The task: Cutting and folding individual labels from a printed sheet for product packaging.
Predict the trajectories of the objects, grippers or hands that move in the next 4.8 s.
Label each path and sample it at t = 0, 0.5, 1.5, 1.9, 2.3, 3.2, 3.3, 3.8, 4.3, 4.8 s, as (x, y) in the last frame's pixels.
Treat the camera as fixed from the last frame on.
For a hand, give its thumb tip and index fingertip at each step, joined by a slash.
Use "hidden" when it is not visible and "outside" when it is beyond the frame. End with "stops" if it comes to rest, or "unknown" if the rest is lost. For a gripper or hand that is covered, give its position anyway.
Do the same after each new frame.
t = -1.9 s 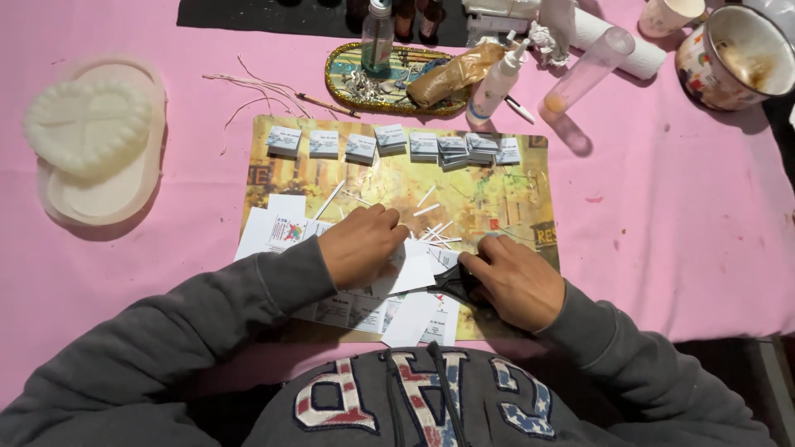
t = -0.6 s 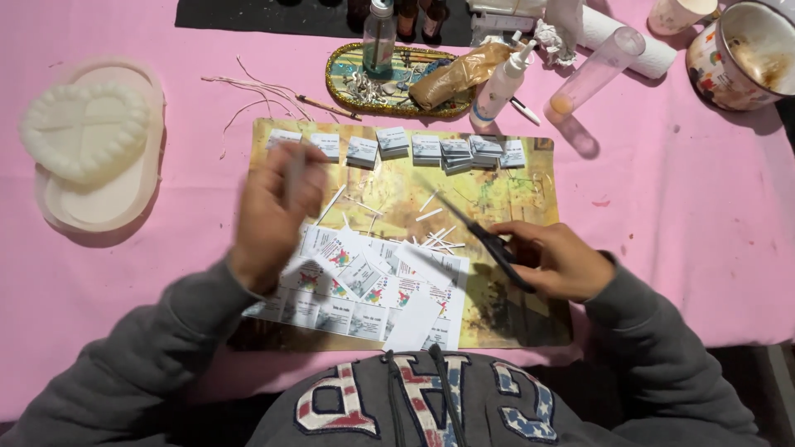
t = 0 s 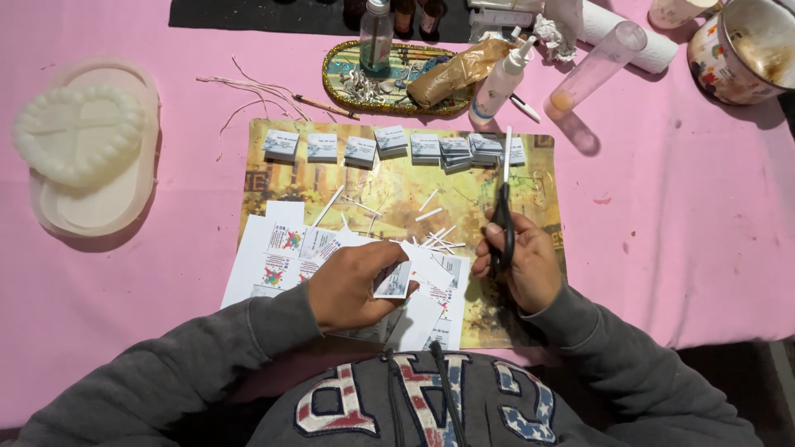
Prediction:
black-handled scissors: (503, 205) (474, 212) (417, 207) (395, 211) (365, 219) (484, 148) (486, 143) (442, 222) stops
small printed paper label: (394, 277) (395, 278) (399, 284) (401, 306) (402, 322) (410, 194) (411, 187) (374, 162) (387, 177) (390, 181)
left hand: (412, 291)/(401, 267) (412, 293)/(403, 268) (400, 305)/(415, 274) (401, 320)/(421, 290) (408, 350)/(413, 306) (395, 200)/(391, 183) (397, 201)/(399, 186) (365, 175)/(368, 170) (377, 192)/(380, 188) (380, 194)/(381, 190)
right hand: (495, 227)/(486, 217) (470, 242)/(462, 231) (421, 236)/(412, 227) (406, 241)/(396, 231) (392, 246)/(376, 231) (447, 197)/(458, 165) (447, 194)/(459, 164) (463, 273)/(418, 229) (457, 272)/(419, 237) (456, 269)/(421, 236)

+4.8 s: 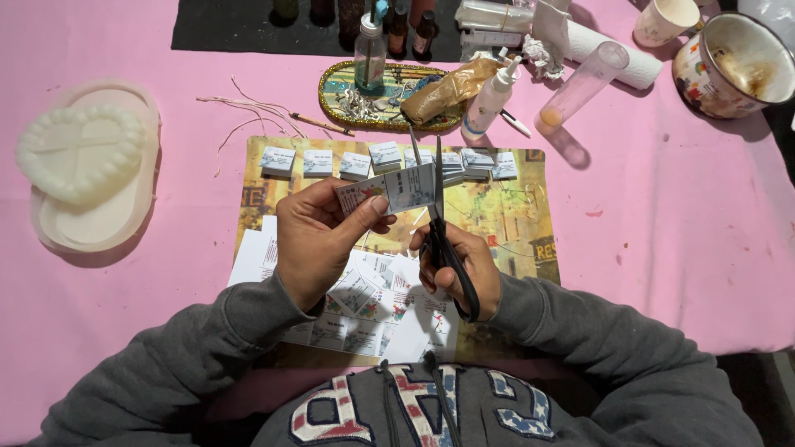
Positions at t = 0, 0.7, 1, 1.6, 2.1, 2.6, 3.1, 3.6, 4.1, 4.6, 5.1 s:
black-handled scissors: (439, 227) (438, 226) (438, 226) (439, 226) (439, 226) (440, 228) (440, 229) (484, 208) (460, 213) (422, 246) (421, 245)
small printed paper label: (386, 191) (387, 190) (384, 189) (383, 189) (383, 188) (382, 190) (382, 191) (399, 203) (383, 183) stops
left hand: (377, 203)/(378, 199) (377, 203)/(378, 201) (376, 203)/(377, 201) (375, 204)/(376, 201) (375, 202)/(376, 200) (374, 203)/(377, 201) (374, 204)/(376, 202) (396, 221)/(389, 218) (391, 217)/(356, 171) (388, 218)/(382, 187) (391, 221)/(384, 193)
right hand: (450, 275)/(417, 244) (449, 275)/(417, 244) (443, 275)/(418, 244) (435, 275)/(421, 249) (432, 271)/(422, 254) (428, 269)/(426, 258) (424, 274)/(426, 259) (437, 238)/(448, 211) (443, 239)/(436, 223) (432, 295)/(403, 261) (430, 296)/(403, 261)

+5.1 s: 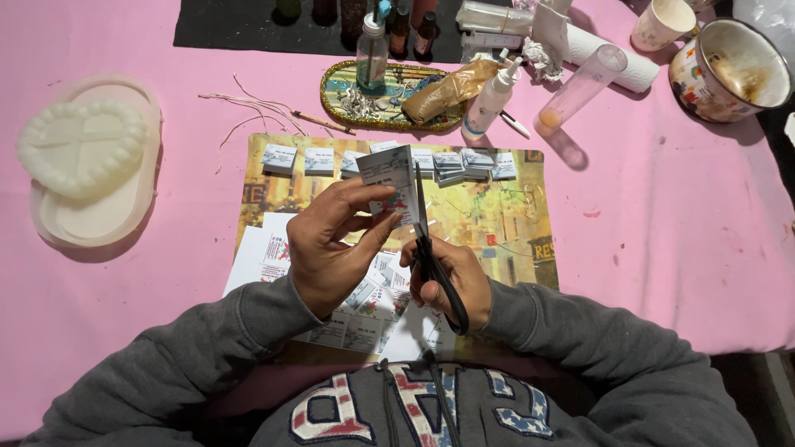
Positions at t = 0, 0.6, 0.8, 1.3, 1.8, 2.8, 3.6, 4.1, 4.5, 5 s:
black-handled scissors: (424, 245) (424, 243) (424, 243) (425, 243) (427, 243) (432, 246) (434, 246) (481, 211) (489, 200) (495, 197)
small printed paper label: (389, 186) (390, 187) (388, 184) (385, 182) (384, 181) (400, 197) (402, 204) (406, 203) (413, 215) (401, 232)
left hand: (395, 220)/(388, 191) (396, 220)/(392, 192) (394, 217)/(388, 190) (393, 218)/(387, 188) (393, 218)/(386, 185) (404, 232)/(400, 199) (407, 240)/(403, 208) (410, 240)/(376, 161) (414, 242)/(380, 164) (424, 246)/(422, 235)
right hand: (433, 295)/(405, 260) (432, 290)/(406, 259) (431, 290)/(407, 263) (427, 286)/(411, 268) (420, 287)/(415, 273) (410, 274)/(414, 270) (416, 275)/(417, 273) (444, 243)/(441, 224) (442, 239)/(450, 213) (444, 231)/(458, 206)

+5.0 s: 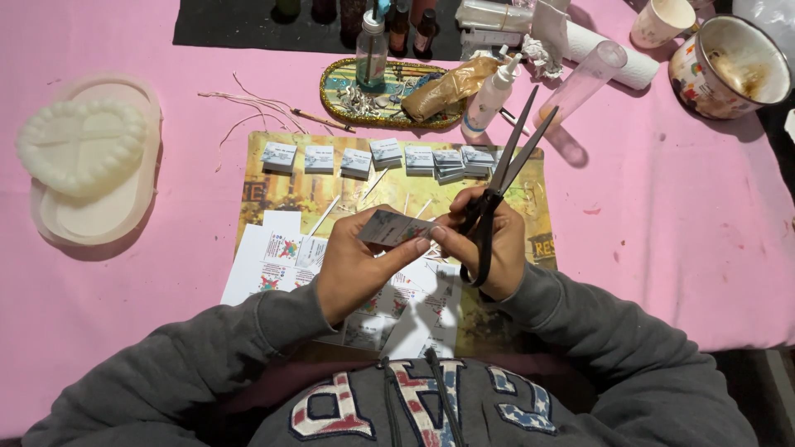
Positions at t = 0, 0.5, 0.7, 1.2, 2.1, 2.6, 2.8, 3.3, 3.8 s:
black-handled scissors: (493, 196) (446, 218) (435, 235) stops
small printed paper label: (399, 231) (382, 198) (377, 194) (381, 200) stops
left hand: (422, 245)/(420, 234) (382, 202)/(383, 197) (376, 200)/(377, 194) (380, 204)/(381, 202) stops
right hand: (442, 230)/(456, 205) (454, 255)/(425, 224) (448, 282)/(410, 236) (442, 283)/(410, 245) (441, 281)/(410, 246) (437, 280)/(417, 255) (436, 280)/(420, 258) (431, 277)/(421, 263) (424, 277)/(420, 261)

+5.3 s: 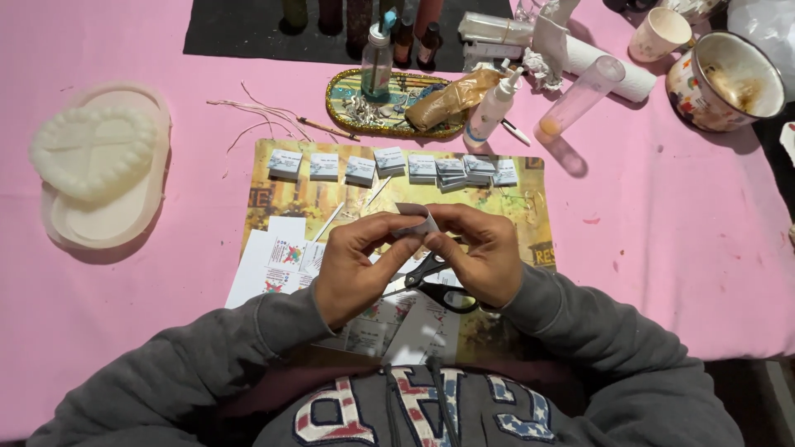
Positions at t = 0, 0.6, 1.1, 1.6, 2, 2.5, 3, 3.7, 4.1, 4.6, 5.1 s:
small printed paper label: (416, 222) (415, 223) (423, 222) (424, 223) (424, 225) (425, 227) (426, 237) (420, 225) (420, 222) (423, 239) (422, 250)
left hand: (416, 246)/(424, 227) (414, 240)/(404, 230) (409, 239)/(410, 227) (408, 240)/(412, 229) (407, 238)/(411, 226) (407, 240)/(411, 225) (410, 247)/(410, 236) (401, 235)/(403, 226) (407, 235)/(408, 229) (410, 243)/(410, 231) (409, 255)/(414, 242)
right hand: (428, 241)/(419, 214) (430, 236)/(423, 217) (435, 225)/(432, 215) (435, 223)/(434, 216) (435, 228)/(434, 218) (436, 229)/(433, 221) (438, 230)/(443, 231) (457, 217)/(446, 215) (442, 222)/(439, 219) (434, 245)/(434, 234) (433, 252)/(433, 243)

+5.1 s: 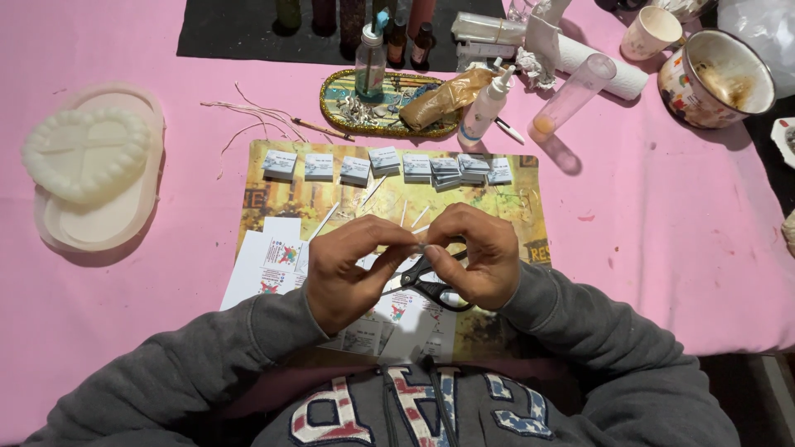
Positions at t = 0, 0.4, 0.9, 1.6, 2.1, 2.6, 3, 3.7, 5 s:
small printed paper label: (420, 248) (435, 291) (435, 324) (438, 332) (444, 346) (446, 360) (440, 365) (443, 361) hidden
left hand: (407, 253)/(412, 241) (411, 291)/(422, 285) (407, 318)/(420, 317) (426, 338)/(429, 322) (424, 354)/(427, 334) (423, 361)/(431, 346) (421, 372)/(428, 355) (420, 365)/(425, 348) (428, 339)/(423, 332)
right hand: (431, 251)/(431, 241) (444, 290)/(448, 284) (466, 333)/(474, 309) (437, 338)/(445, 321) (453, 346)/(457, 336) (453, 358)/(457, 343) (455, 365)/(458, 345) (455, 364)/(458, 351) (494, 185)/(502, 166)

